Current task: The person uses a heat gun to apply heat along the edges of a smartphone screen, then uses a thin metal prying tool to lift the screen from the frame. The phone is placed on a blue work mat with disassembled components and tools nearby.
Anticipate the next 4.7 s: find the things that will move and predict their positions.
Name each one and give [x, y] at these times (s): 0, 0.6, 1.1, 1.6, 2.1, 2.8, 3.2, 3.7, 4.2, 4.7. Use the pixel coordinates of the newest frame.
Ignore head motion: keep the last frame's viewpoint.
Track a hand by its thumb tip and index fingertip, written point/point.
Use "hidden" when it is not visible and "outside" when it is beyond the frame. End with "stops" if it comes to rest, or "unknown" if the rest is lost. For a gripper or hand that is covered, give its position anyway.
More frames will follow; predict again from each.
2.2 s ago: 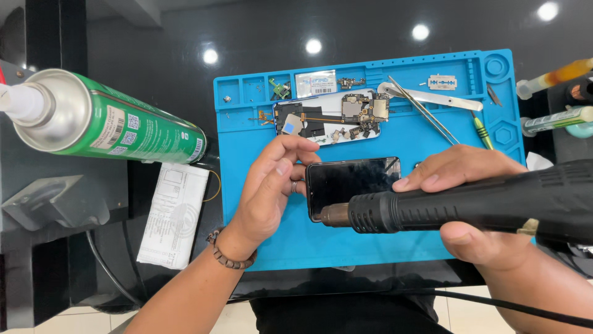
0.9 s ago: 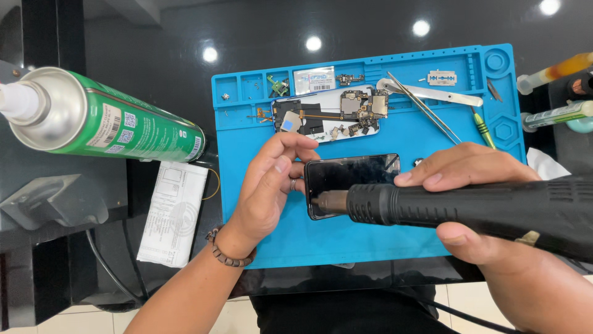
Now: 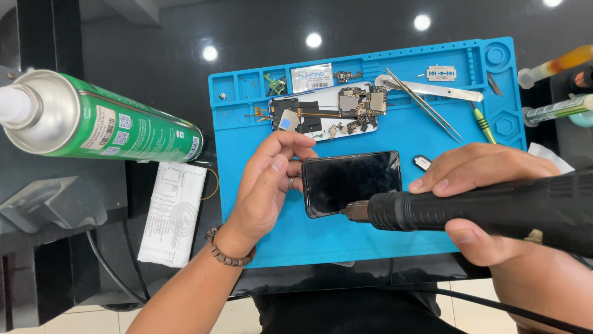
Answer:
black heat gun: [496, 209] [503, 203] [517, 198] [528, 196] [533, 190] [564, 141] [569, 126] [521, 135] [499, 145] [491, 176]
right hand: [446, 219]/[440, 186] [453, 207]/[448, 185] [458, 202]/[457, 183] [464, 203]/[459, 186] [461, 195]/[458, 179] [482, 144]/[487, 129] [488, 130]/[493, 111] [492, 135]/[486, 114] [474, 160]/[463, 124] [465, 200]/[443, 155]

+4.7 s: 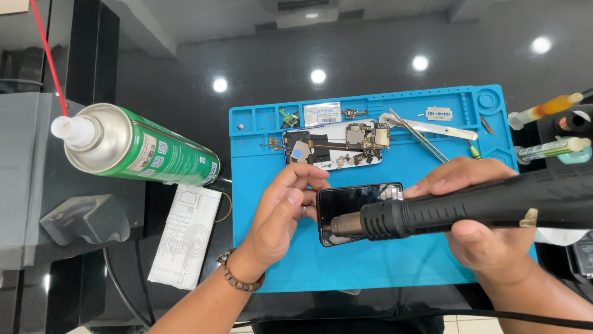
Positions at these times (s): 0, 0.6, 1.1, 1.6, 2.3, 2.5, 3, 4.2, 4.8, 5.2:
black heat gun: [482, 206] [490, 221] [519, 218] [537, 217] [539, 200] [543, 188] [540, 175] [498, 211] [495, 213] [494, 223]
right hand: [460, 226]/[440, 186] [453, 232]/[442, 207] [465, 225]/[456, 207] [466, 223]/[460, 210] [466, 198]/[467, 188] [472, 185]/[475, 171] [497, 170]/[491, 153] [473, 223]/[457, 186] [462, 224]/[450, 187] [466, 237]/[446, 198]

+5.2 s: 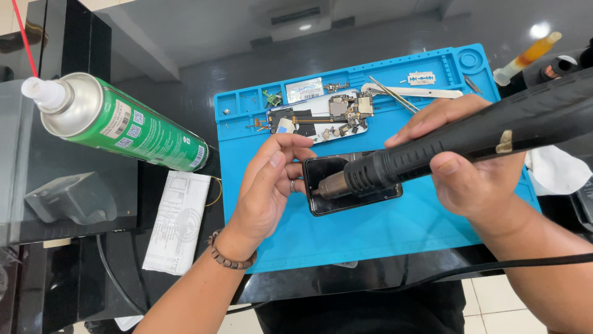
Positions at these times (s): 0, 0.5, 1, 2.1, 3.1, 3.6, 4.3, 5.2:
black heat gun: [468, 140] [474, 152] [512, 135] [350, 313] outside [59, 206] [78, 219] [78, 219]
black smartphone: [347, 190] [347, 190] [347, 190] [347, 190] [347, 190] [347, 190] [337, 190] [336, 134]
left hand: [281, 155]/[309, 145] [281, 154]/[309, 144] [299, 162]/[311, 145] outside/[311, 315] [13, 310]/outside [102, 243]/[69, 246] [228, 308]/[193, 288] [320, 142]/[338, 87]
right hand: [439, 154]/[421, 129] [434, 165]/[421, 146] [438, 160]/[473, 122] [352, 315]/[315, 287] [379, 256]/[375, 233] [380, 259]/[378, 232] [364, 218]/[338, 173] [342, 189]/[364, 106]

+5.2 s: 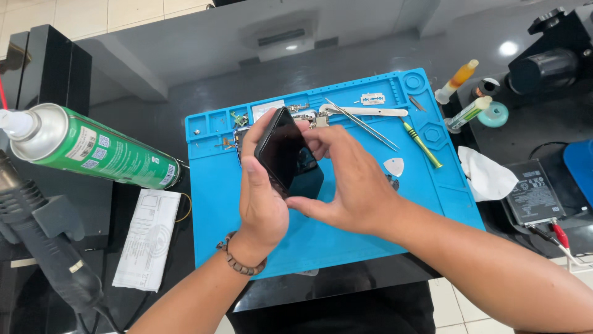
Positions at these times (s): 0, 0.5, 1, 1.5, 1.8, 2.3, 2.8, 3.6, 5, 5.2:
black smartphone: [285, 153] [279, 189] [280, 190] [283, 184] [288, 181] stops
double-edge razor blade: [372, 98] [372, 98] [373, 95] [323, 136] [318, 150] [318, 152] [318, 151] [321, 156] [326, 158] [327, 162]
left hand: [249, 162]/[275, 114] [237, 175]/[290, 142] [249, 172]/[295, 149] [251, 172]/[299, 148] [257, 175]/[306, 151] [260, 178]/[305, 153] [260, 179]/[308, 154] [266, 182]/[311, 156] [257, 174]/[316, 160] [257, 175]/[317, 163]
right hand: [288, 202]/[302, 129] [382, 96]/[375, 79] [382, 95]/[377, 93] [327, 133]/[330, 134] [327, 144]/[326, 144] [321, 148]/[321, 148] [321, 149]/[323, 150] [325, 150]/[321, 152] [329, 156]/[328, 151] [330, 158]/[330, 155]

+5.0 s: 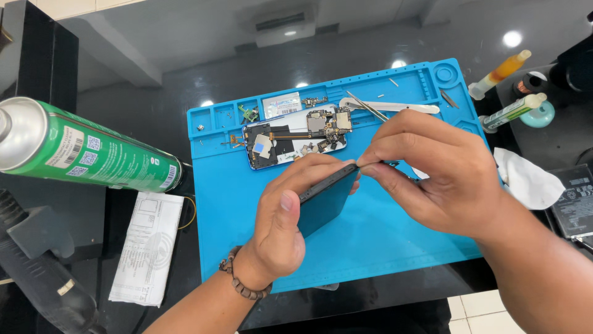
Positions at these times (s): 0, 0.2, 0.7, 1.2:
double-edge razor blade: [359, 167] [361, 172] [363, 182] [366, 176]
left hand: [287, 194]/[351, 170] [285, 194]/[352, 174] [283, 203]/[355, 183] [274, 200]/[351, 181]
right hand: [366, 166]/[366, 160] [369, 169]/[368, 165] [371, 183]/[373, 178] [373, 174]/[373, 169]

